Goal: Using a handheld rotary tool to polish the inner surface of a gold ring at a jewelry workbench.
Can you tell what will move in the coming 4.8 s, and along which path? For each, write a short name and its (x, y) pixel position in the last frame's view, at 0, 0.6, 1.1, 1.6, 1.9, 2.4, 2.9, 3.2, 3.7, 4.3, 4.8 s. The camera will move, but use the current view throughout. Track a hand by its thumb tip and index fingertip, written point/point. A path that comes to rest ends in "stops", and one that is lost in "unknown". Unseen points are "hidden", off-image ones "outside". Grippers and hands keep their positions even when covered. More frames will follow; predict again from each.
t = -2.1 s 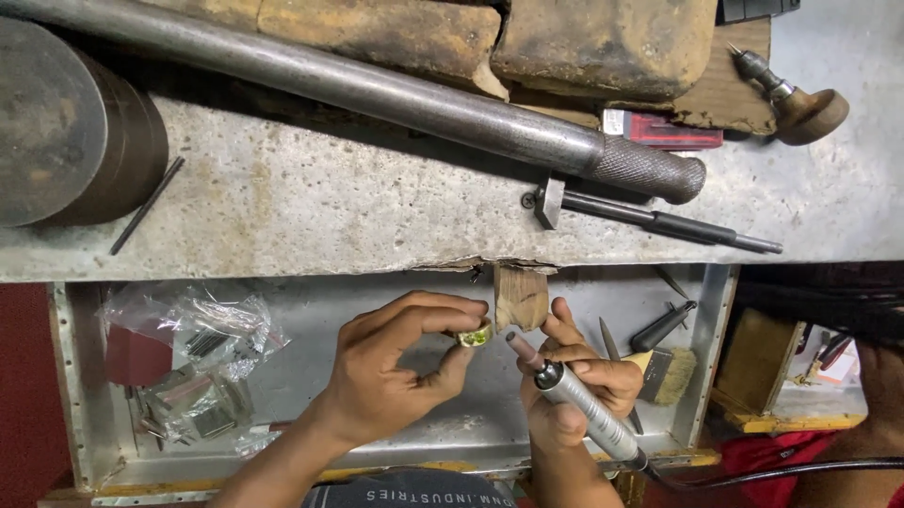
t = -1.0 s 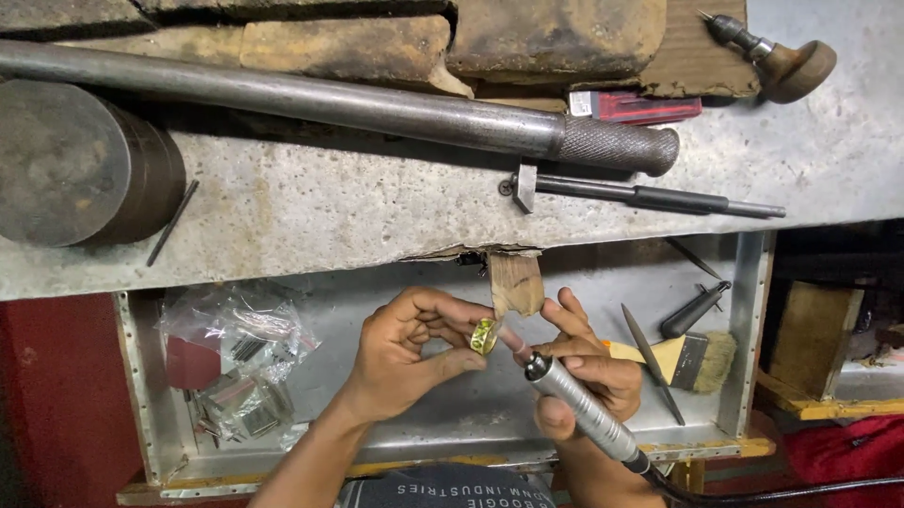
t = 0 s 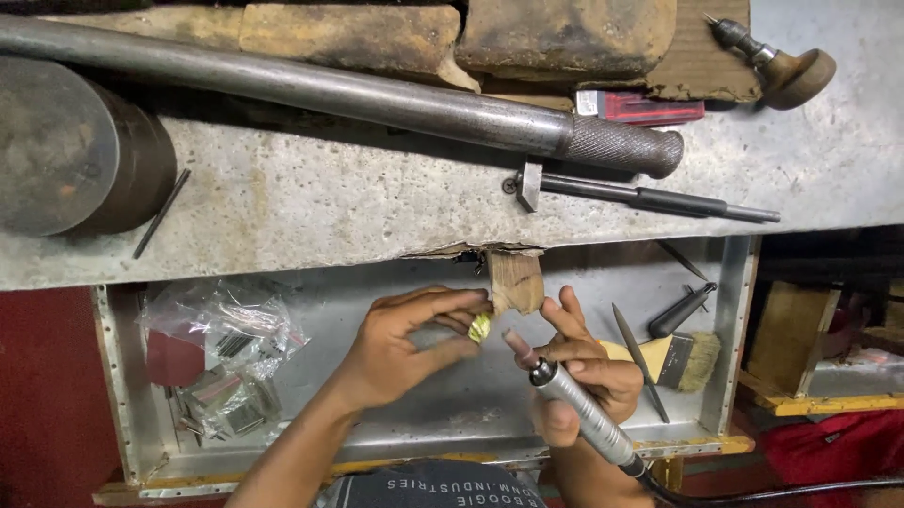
gold ring: (479, 327) (450, 296) (453, 302) (452, 303) (452, 303) (469, 325) (475, 326) stops
silver rotary tool handpiece: (579, 409) (528, 359) (512, 358) (516, 353) (516, 355) (581, 406) (569, 407) (560, 415) (563, 406) stops
left hand: (477, 353)/(478, 295) (445, 310)/(451, 281) (448, 314)/(459, 281) (449, 317)/(458, 282) (451, 317)/(459, 283) (470, 353)/(479, 303) (470, 348)/(483, 303) (468, 343)/(483, 302) (471, 345)/(485, 306) (473, 346)/(486, 304) (476, 353)/(488, 302)
right hand: (558, 408)/(574, 376) (498, 346)/(520, 329) (475, 338)/(492, 322) (475, 338)/(497, 322) (476, 343)/(498, 325) (555, 414)/(572, 366) (540, 400)/(557, 354) (531, 408)/(546, 364) (532, 402)/(548, 354) (534, 399)/(550, 356) (542, 407)/(555, 362)

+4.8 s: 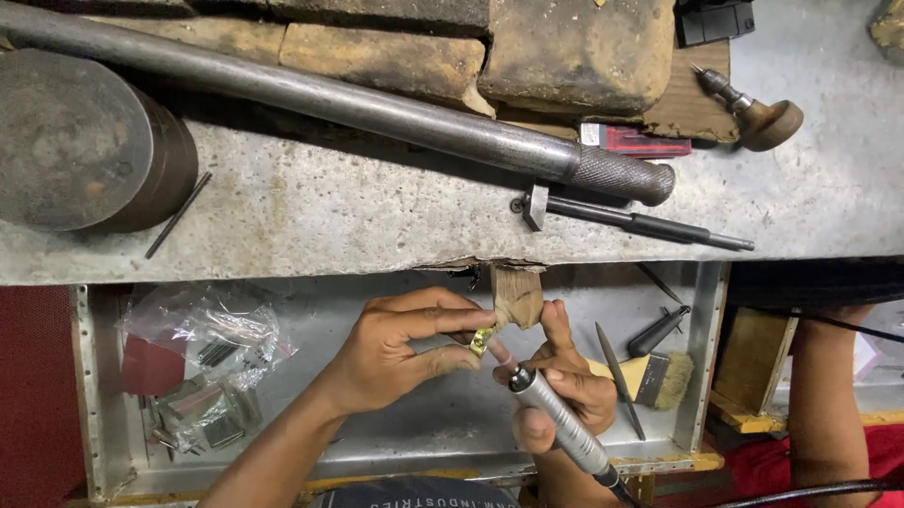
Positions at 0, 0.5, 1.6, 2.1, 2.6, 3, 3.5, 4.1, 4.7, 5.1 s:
right hand: (537, 419)/(550, 374) (538, 411)/(551, 372) (533, 418)/(541, 377) (538, 411)/(554, 380) (530, 420)/(545, 379) (528, 417)/(544, 376) (540, 435)/(544, 395) (544, 432)/(549, 391) (531, 431)/(540, 389) (542, 419)/(553, 383)

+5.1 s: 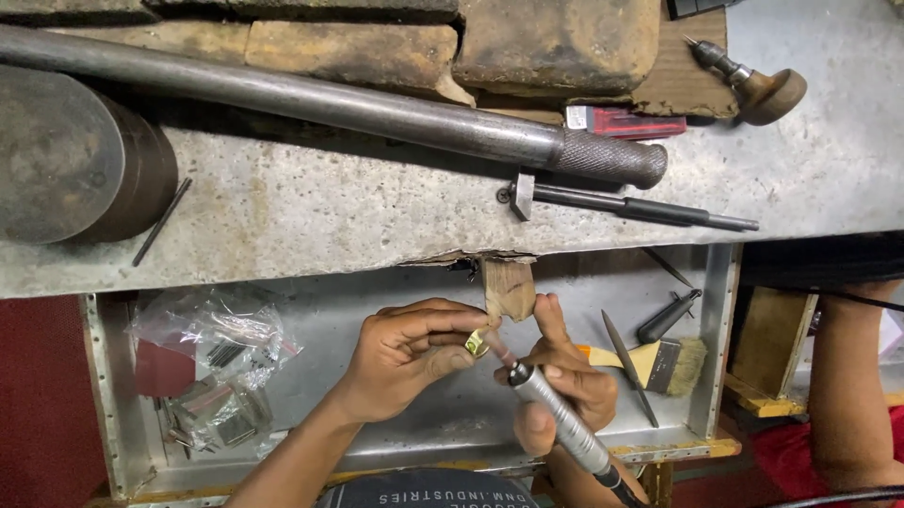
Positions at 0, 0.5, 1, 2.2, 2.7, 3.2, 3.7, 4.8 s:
left hand: (472, 361)/(485, 322) (471, 361)/(484, 323) (472, 360)/(485, 324) (471, 362)/(479, 319) (472, 359)/(457, 317) (481, 366)/(458, 326) stops
right hand: (537, 411)/(547, 374) (533, 416)/(541, 372) (538, 401)/(547, 379) (531, 431)/(550, 388) (533, 418)/(540, 383) (530, 431)/(549, 385) (524, 414)/(522, 383) (519, 425)/(540, 378)

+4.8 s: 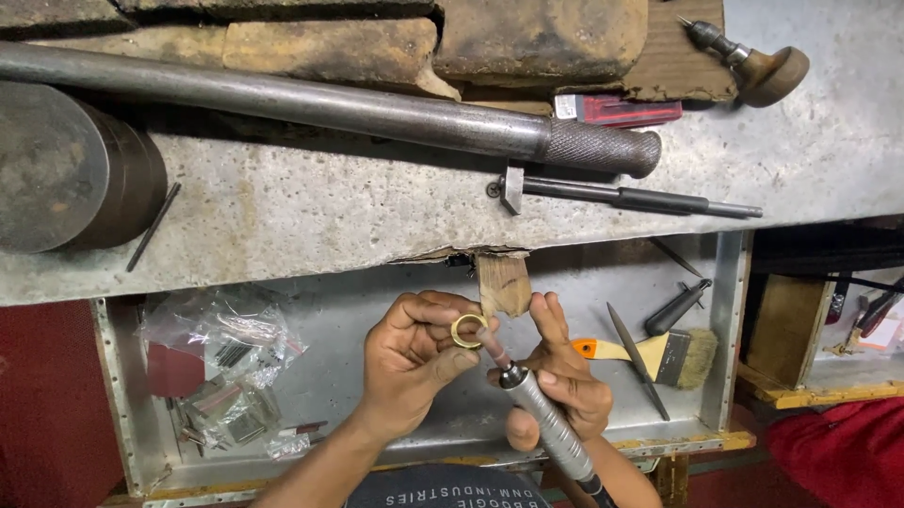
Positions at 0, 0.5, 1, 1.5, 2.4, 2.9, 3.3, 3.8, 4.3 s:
silver rotary tool handpiece: (547, 422) (550, 414) (545, 419) (549, 413) (562, 414) stops
left hand: (471, 356)/(453, 321) (472, 356)/(452, 319) (467, 351)/(458, 317) (456, 347)/(460, 308) (475, 367)/(468, 335) (472, 364)/(466, 334) (473, 364)/(465, 335) (473, 367)/(461, 335) (453, 347)/(457, 306)
right hand: (517, 421)/(538, 373) (519, 410)/(541, 372) (515, 415)/(531, 374) (517, 411)/(543, 370) (532, 411)/(543, 369) (531, 408)/(538, 369) (529, 403)/(544, 364) (533, 404)/(546, 371) (538, 409)/(548, 368)

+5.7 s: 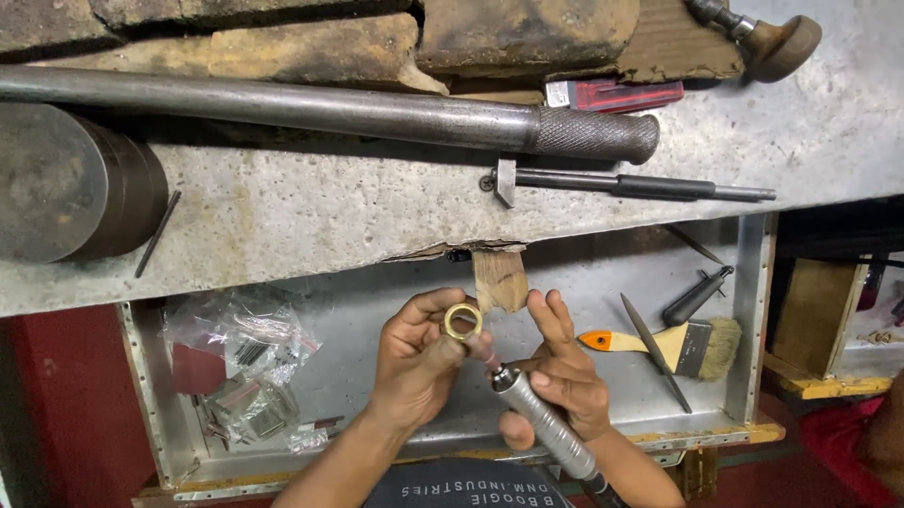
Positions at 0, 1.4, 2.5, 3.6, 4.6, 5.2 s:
silver rotary tool handpiece: (544, 422) (541, 416) (546, 409) (554, 409) (566, 412) (553, 410)
right hand: (509, 435)/(523, 374) (503, 428)/(524, 363) (514, 382)/(528, 358) (518, 419)/(530, 364) (541, 421)/(545, 369) (525, 418)/(534, 365)

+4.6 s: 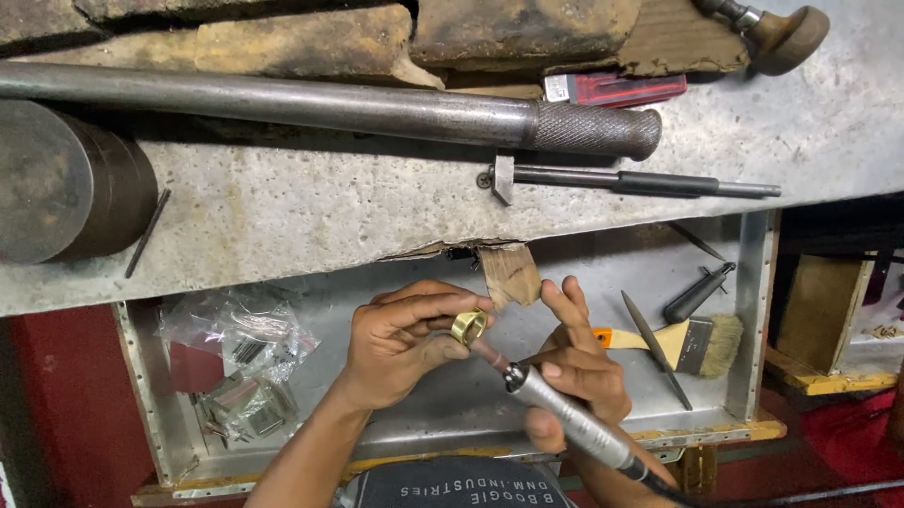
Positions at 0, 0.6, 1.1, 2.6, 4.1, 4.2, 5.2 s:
silver rotary tool handpiece: (566, 415) (553, 412) (553, 419) (575, 403) (559, 406) (558, 404) (548, 414)
right hand: (541, 423)/(546, 371) (525, 420)/(534, 367) (529, 442)/(528, 372) (547, 419)/(561, 357) (531, 402)/(532, 358) (528, 401)/(534, 354) (522, 427)/(532, 365)

